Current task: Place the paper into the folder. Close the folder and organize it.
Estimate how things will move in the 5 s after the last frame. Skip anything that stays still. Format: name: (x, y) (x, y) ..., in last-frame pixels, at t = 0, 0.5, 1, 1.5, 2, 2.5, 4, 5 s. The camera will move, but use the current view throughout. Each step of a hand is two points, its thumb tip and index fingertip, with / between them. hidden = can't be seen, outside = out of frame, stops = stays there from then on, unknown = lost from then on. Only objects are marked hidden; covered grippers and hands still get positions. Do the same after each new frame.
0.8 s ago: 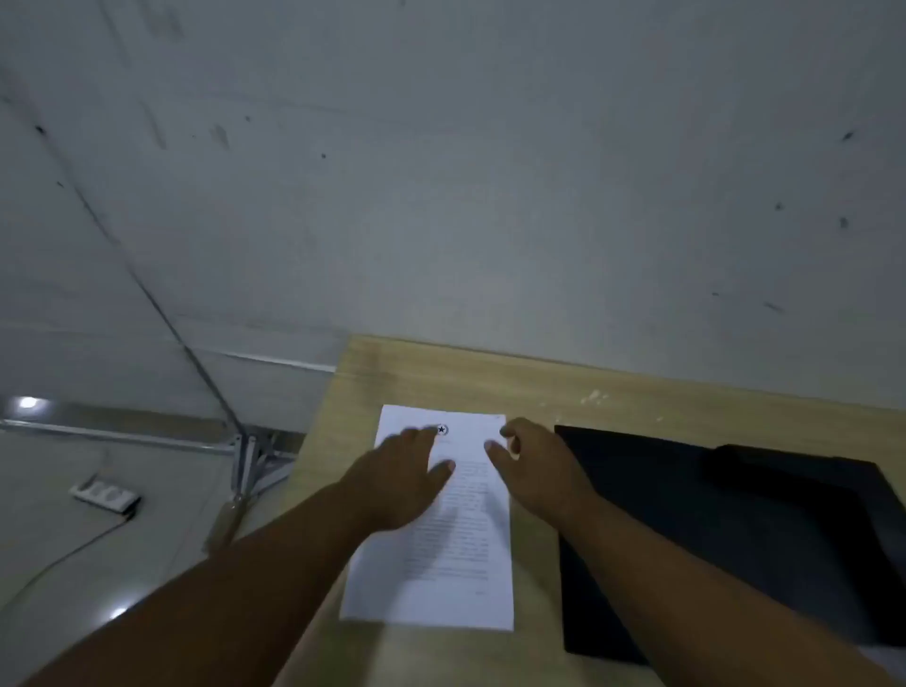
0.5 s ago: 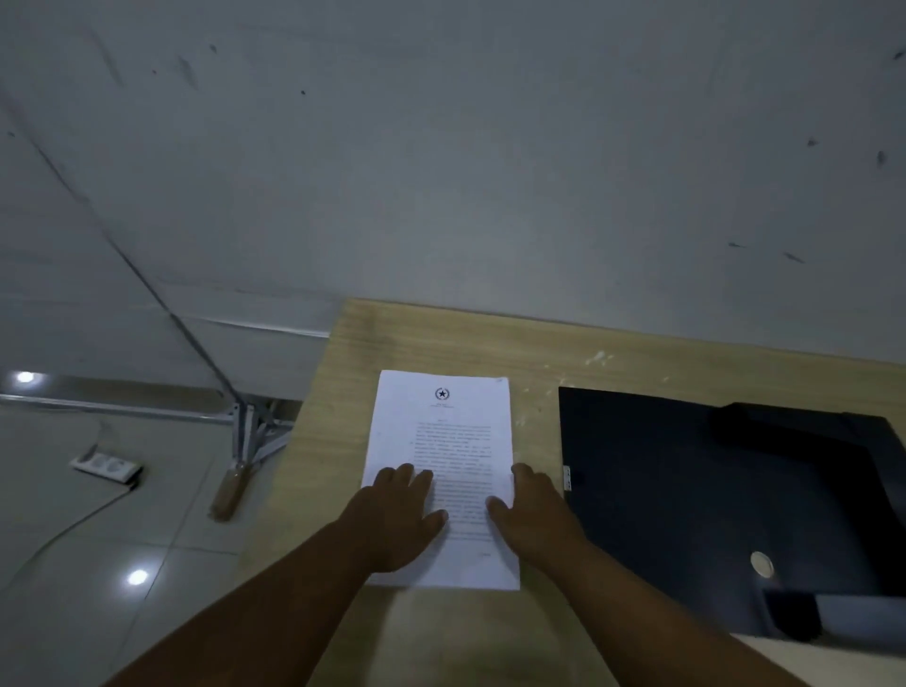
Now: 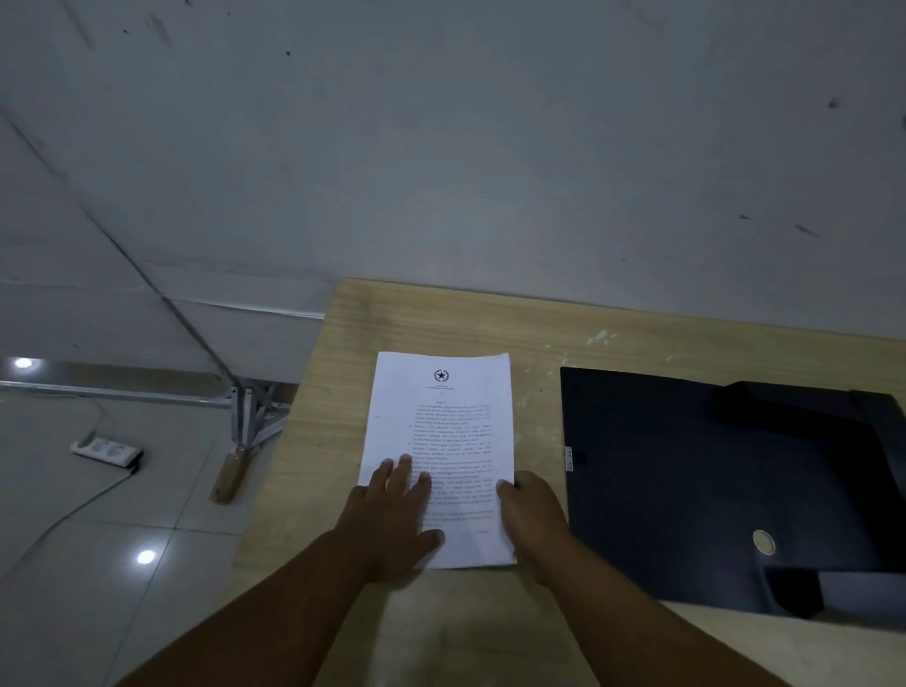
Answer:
stack of white printed paper: (439, 456) (468, 445) (626, 437) (705, 464) (716, 490) (696, 478) (698, 440) (698, 440)
black box folder: (750, 489) (750, 489) (750, 489) (750, 489) (758, 494) (759, 486) (618, 451) (604, 452)
left hand: (444, 529)/(426, 465) (446, 483)/(404, 450) (539, 476)/(546, 447) (633, 504)/(628, 473) (645, 530)/(642, 499) (635, 514)/(623, 488) (578, 462)/(568, 461) (458, 481)/(444, 500)
right hand: (502, 482)/(486, 491) (534, 496)/(526, 486) (701, 488)/(684, 476) (855, 514)/(852, 496) (889, 535)/outside (814, 522)/(843, 482) (692, 488)/(697, 451) (520, 521)/(523, 471)

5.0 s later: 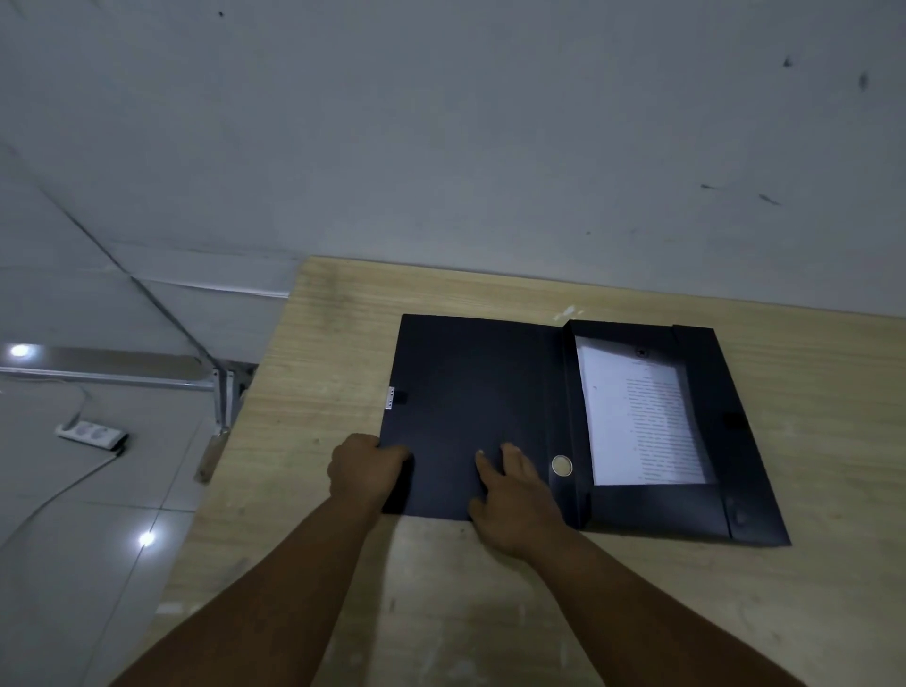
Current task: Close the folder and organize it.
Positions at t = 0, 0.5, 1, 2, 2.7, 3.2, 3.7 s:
black box folder: (559, 425) (575, 422) (712, 436) (689, 423) (683, 426) (636, 402) (587, 360)
left hand: (411, 454)/(398, 473) (424, 403)/(450, 413) (592, 364)/(619, 350) (701, 470)/(648, 417) (698, 470)/(652, 415) (638, 447)/(559, 389) (579, 395)/(515, 350)
right hand: (473, 493)/(481, 445) (468, 448)/(488, 437) (641, 346)/(592, 370) (756, 428)/(766, 445) (752, 435)/(740, 423) (694, 419)/(692, 404) (631, 388)/(647, 356)

